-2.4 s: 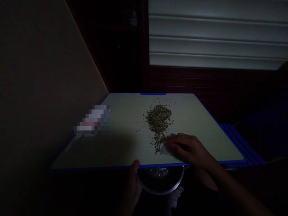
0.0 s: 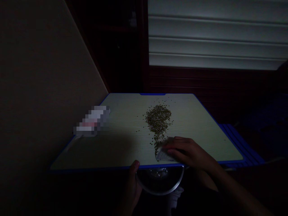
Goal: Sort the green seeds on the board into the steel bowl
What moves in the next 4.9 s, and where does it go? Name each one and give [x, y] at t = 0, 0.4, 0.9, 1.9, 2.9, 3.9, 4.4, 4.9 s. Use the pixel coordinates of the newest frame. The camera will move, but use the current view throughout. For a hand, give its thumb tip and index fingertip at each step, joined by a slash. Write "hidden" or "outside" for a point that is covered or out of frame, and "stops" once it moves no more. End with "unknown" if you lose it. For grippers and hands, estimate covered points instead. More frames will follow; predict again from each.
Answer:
small translucent white plastic scraper: [164, 155] [165, 158] [165, 146] [165, 148] [165, 158] [165, 150] [164, 150] [163, 154]
right hand: [170, 153]/[161, 150] [170, 156]/[162, 153] [172, 144]/[165, 139] [173, 147]/[164, 141] [171, 156]/[162, 153] [172, 147]/[164, 143] [170, 149]/[162, 143] [170, 153]/[161, 148]

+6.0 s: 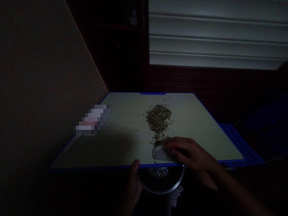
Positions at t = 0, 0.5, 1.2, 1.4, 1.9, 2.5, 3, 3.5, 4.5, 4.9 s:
small translucent white plastic scraper: [161, 153] [162, 156] [162, 149] [161, 151] [161, 155] [162, 157] [162, 146] [162, 149] [161, 152] [160, 150]
right hand: [172, 153]/[163, 148] [171, 156]/[163, 153] [173, 149]/[166, 145] [171, 152]/[163, 148] [170, 155]/[162, 151] [171, 156]/[163, 153] [172, 147]/[165, 140] [172, 149]/[164, 144] [172, 152]/[164, 148] [171, 151]/[163, 147]

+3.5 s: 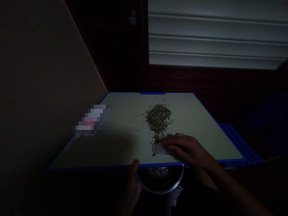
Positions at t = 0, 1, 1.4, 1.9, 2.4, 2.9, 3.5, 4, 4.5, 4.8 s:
small translucent white plastic scraper: [161, 148] [160, 152] [160, 150] [161, 152] [163, 155] [161, 151] [161, 156] [159, 149] [160, 156] [159, 148]
right hand: [171, 149]/[163, 144] [171, 152]/[163, 147] [170, 151]/[162, 146] [172, 152]/[163, 148] [173, 153]/[166, 151] [172, 152]/[164, 149] [171, 155]/[164, 151] [171, 152]/[161, 145] [171, 157]/[162, 152] [171, 152]/[161, 144]

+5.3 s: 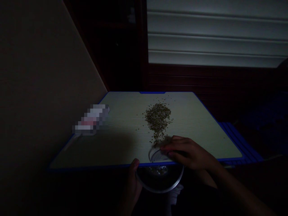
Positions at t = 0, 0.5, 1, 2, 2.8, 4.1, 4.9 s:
small translucent white plastic scraper: [158, 155] [159, 148] [175, 130] [172, 138] [170, 141] [164, 152] [164, 154]
right hand: [171, 156]/[160, 150] [173, 149]/[164, 143] [184, 131]/[181, 126] [180, 135]/[176, 133] [180, 137]/[175, 135] [173, 147]/[169, 146] [172, 150]/[168, 150]

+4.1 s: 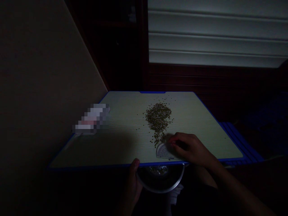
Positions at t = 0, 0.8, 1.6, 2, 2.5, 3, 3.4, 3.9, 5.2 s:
small translucent white plastic scraper: [164, 151] [164, 154] [164, 151] [170, 135] [167, 139] [166, 143] [168, 143] [166, 146] [163, 155]
right hand: [173, 147]/[169, 145] [173, 150]/[169, 149] [174, 147]/[170, 146] [179, 134]/[176, 132] [176, 137]/[171, 135] [176, 141]/[171, 140] [178, 140]/[174, 139] [175, 142]/[171, 141] [172, 149]/[167, 150]

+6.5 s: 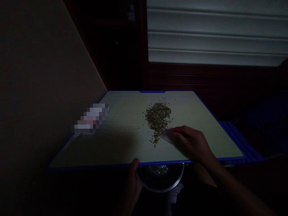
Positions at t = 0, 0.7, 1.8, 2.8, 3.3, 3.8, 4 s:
small translucent white plastic scraper: [167, 137] [166, 143] [165, 146] [164, 153] [165, 144] [164, 146] [163, 148]
right hand: [176, 135]/[172, 133] [176, 141]/[172, 141] [175, 143]/[171, 142] [174, 149]/[171, 149] [175, 142]/[172, 142] [174, 146]/[171, 145] [173, 147]/[169, 146]

